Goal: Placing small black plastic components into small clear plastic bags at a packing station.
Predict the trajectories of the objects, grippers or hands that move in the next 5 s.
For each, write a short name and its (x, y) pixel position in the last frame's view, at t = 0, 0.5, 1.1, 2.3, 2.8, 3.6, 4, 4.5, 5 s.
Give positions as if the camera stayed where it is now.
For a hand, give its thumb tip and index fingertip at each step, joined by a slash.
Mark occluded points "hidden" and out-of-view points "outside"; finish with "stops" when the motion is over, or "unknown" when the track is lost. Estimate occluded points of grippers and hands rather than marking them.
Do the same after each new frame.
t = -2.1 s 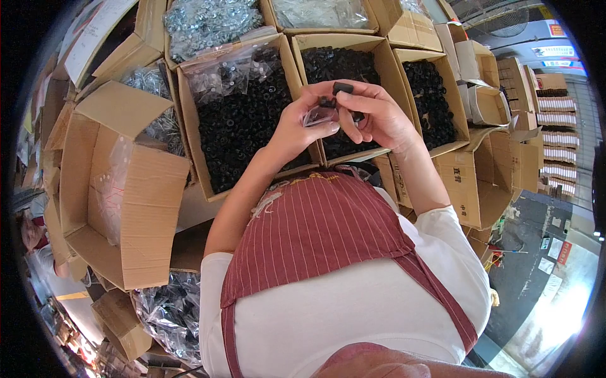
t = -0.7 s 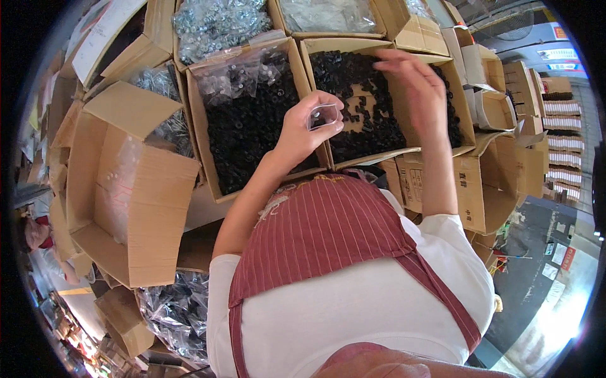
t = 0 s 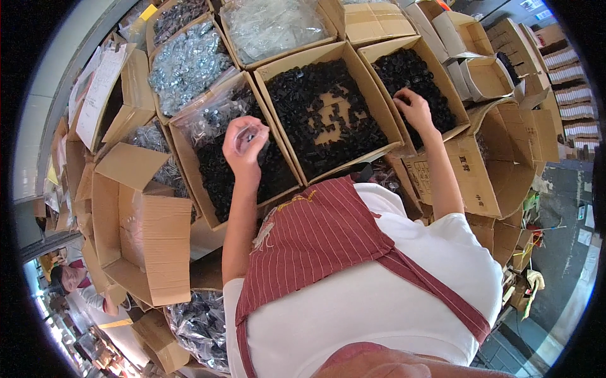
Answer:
small clear zip bag: (250, 142) (294, 122) (340, 115) (339, 114) (335, 114) (339, 110) (339, 111) (343, 110) (345, 100)
handful of black plastic rings: hidden (416, 90) (377, 88) (372, 76) (379, 78) (360, 97) (374, 106) hidden hidden
left hand: (265, 130)/(258, 124) (307, 111)/(301, 101) (354, 116)/(350, 106) (348, 102)/(348, 93) (312, 97)/(331, 85) (352, 115)/(348, 96) (351, 116)/(348, 95) (358, 121)/(353, 98) (347, 104)/(348, 88)
right hand: (394, 100)/(397, 94) (422, 78)/(404, 74) (385, 77)/(358, 72) (378, 68)/(368, 65) (382, 66)/(367, 67) (348, 108)/(337, 88) (353, 94)/(337, 91) (355, 61)/(327, 75) (361, 95)/(358, 91)

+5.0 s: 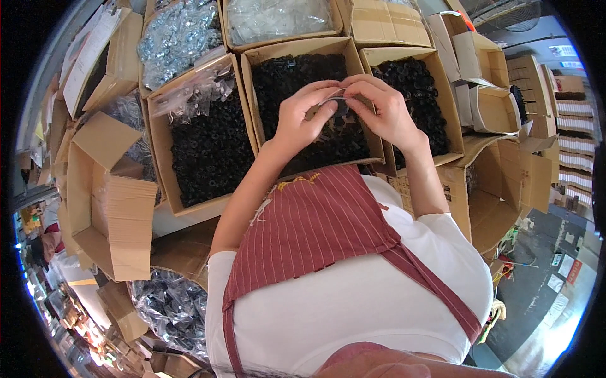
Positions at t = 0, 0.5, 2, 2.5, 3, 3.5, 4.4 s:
small clear zip bag: (333, 104) (333, 99) (404, 224) hidden hidden hidden hidden
small clear zip bag: hidden hidden (210, 55) (205, 67) (232, 129) (241, 125) (257, 118)
left hand: (335, 108)/(340, 91) (325, 97)/(322, 99) (215, 54)/(214, 38) (212, 47)/(213, 44) (259, 126)/(236, 119) (256, 145)/(264, 127) (240, 76)/(267, 76)
right hand: (352, 102)/(350, 97) (342, 99)/(344, 80) (412, 201)/(412, 202) (409, 179)/(408, 171) (274, 149)/(245, 138) (276, 169)/(258, 165) (299, 155)/(314, 126)

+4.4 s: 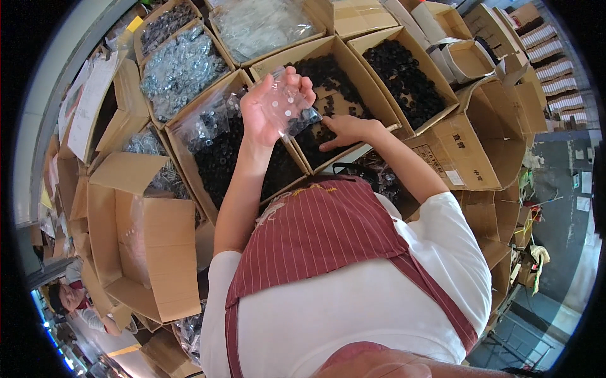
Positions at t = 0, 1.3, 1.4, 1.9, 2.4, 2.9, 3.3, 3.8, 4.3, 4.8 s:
small clear zip bag: (289, 107) (284, 109) (285, 109) (309, 107) (325, 118) (323, 115) (319, 114) (305, 115) (310, 113) (311, 121)
handful of black plastic parts: hidden (340, 108) (341, 102) (346, 98) (349, 103) (344, 106) (339, 102) (341, 102) (344, 99) (349, 94)
left hand: (267, 74)/(289, 71) (281, 83)/(290, 78) (282, 83)/(290, 79) (325, 112)/(321, 93) (340, 128)/(339, 108) (337, 124)/(337, 104) (336, 118)/(336, 96) (327, 108)/(326, 107) (331, 109)/(330, 103) (327, 111)/(331, 94)
right hand: (322, 150)/(326, 123) (333, 100)/(322, 109) (337, 82)/(322, 95) (350, 80)/(327, 84) (338, 82)/(320, 89) (332, 86)/(318, 94) (325, 88)/(320, 96) (331, 86)/(327, 93) (333, 97)/(329, 87) (346, 77)/(334, 81)

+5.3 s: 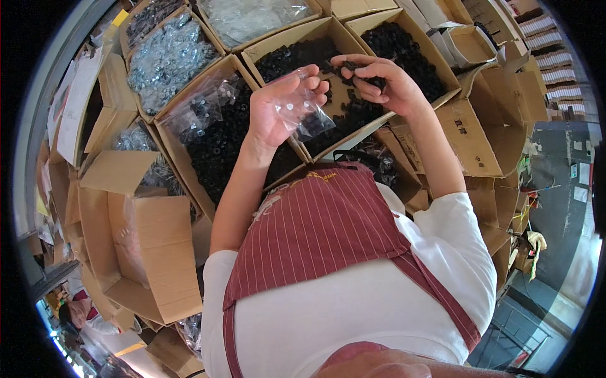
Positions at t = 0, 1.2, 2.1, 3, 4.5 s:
small clear zip bag: (301, 109) (305, 94) (318, 100) stops
handful of black plastic parts: (362, 75) (352, 83) (345, 85) (353, 81) hidden
left hand: (293, 77)/(315, 69) (324, 94)/(322, 78) (331, 107)/(332, 88) (337, 107)/(338, 91) (338, 106)/(337, 90)
right hand: (360, 66)/(338, 59) (356, 61)/(337, 69) (342, 77)/(325, 72) (337, 57)/(318, 65) (350, 100)/(326, 83)

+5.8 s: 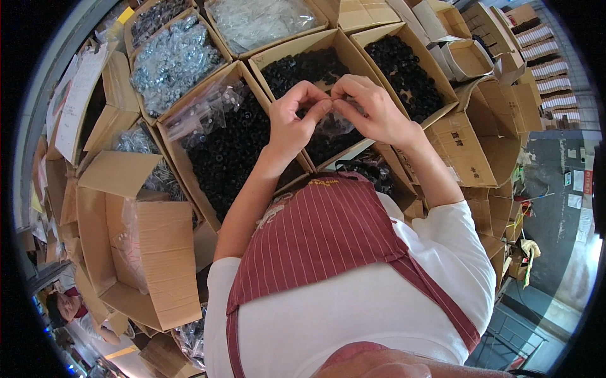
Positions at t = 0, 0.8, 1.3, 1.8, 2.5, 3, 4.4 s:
small clear zip bag: (331, 118) (336, 103) (366, 127) (357, 141) (356, 121) (356, 105) (337, 88)
left hand: (328, 101)/(326, 100) (302, 84)/(309, 86) (323, 99)/(328, 98) (350, 118)/(352, 115) (352, 113)/(337, 110) (359, 111)/(350, 87) (352, 89)/(343, 79)
right hand: (339, 105)/(341, 98) (361, 101)/(332, 109) (388, 135)/(358, 126) (374, 141)/(359, 139) (388, 119)/(376, 105) (380, 108)/(363, 98) (371, 80)/(373, 66)

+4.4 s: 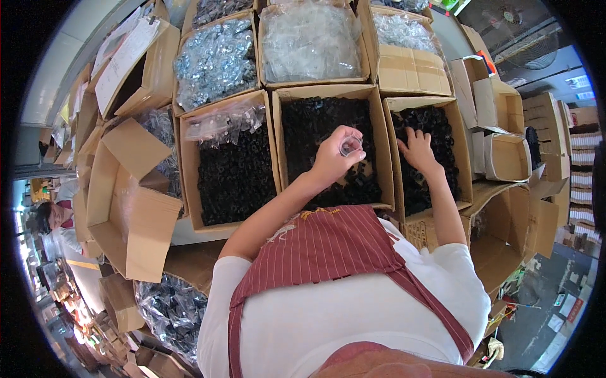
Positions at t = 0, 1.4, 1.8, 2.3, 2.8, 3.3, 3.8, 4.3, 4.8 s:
small clear zip bag: (350, 146) (358, 158) stops
handful of black plastic rings: hidden (390, 155) (384, 147) (382, 150) (385, 169) (385, 173) (381, 149) (374, 155) (379, 160)
left hand: (364, 153)/(360, 139) (370, 167)/(370, 152) (370, 165)/(371, 150) (367, 163)/(367, 146) stops
right hand: (398, 143)/(407, 128) (393, 144)/(379, 138) (378, 145)/(371, 134) (370, 150)/(366, 142) (382, 144)/(366, 138) (378, 144)/(358, 145) (380, 149)/(368, 139) (366, 156)/(356, 136) (363, 158)/(359, 140)

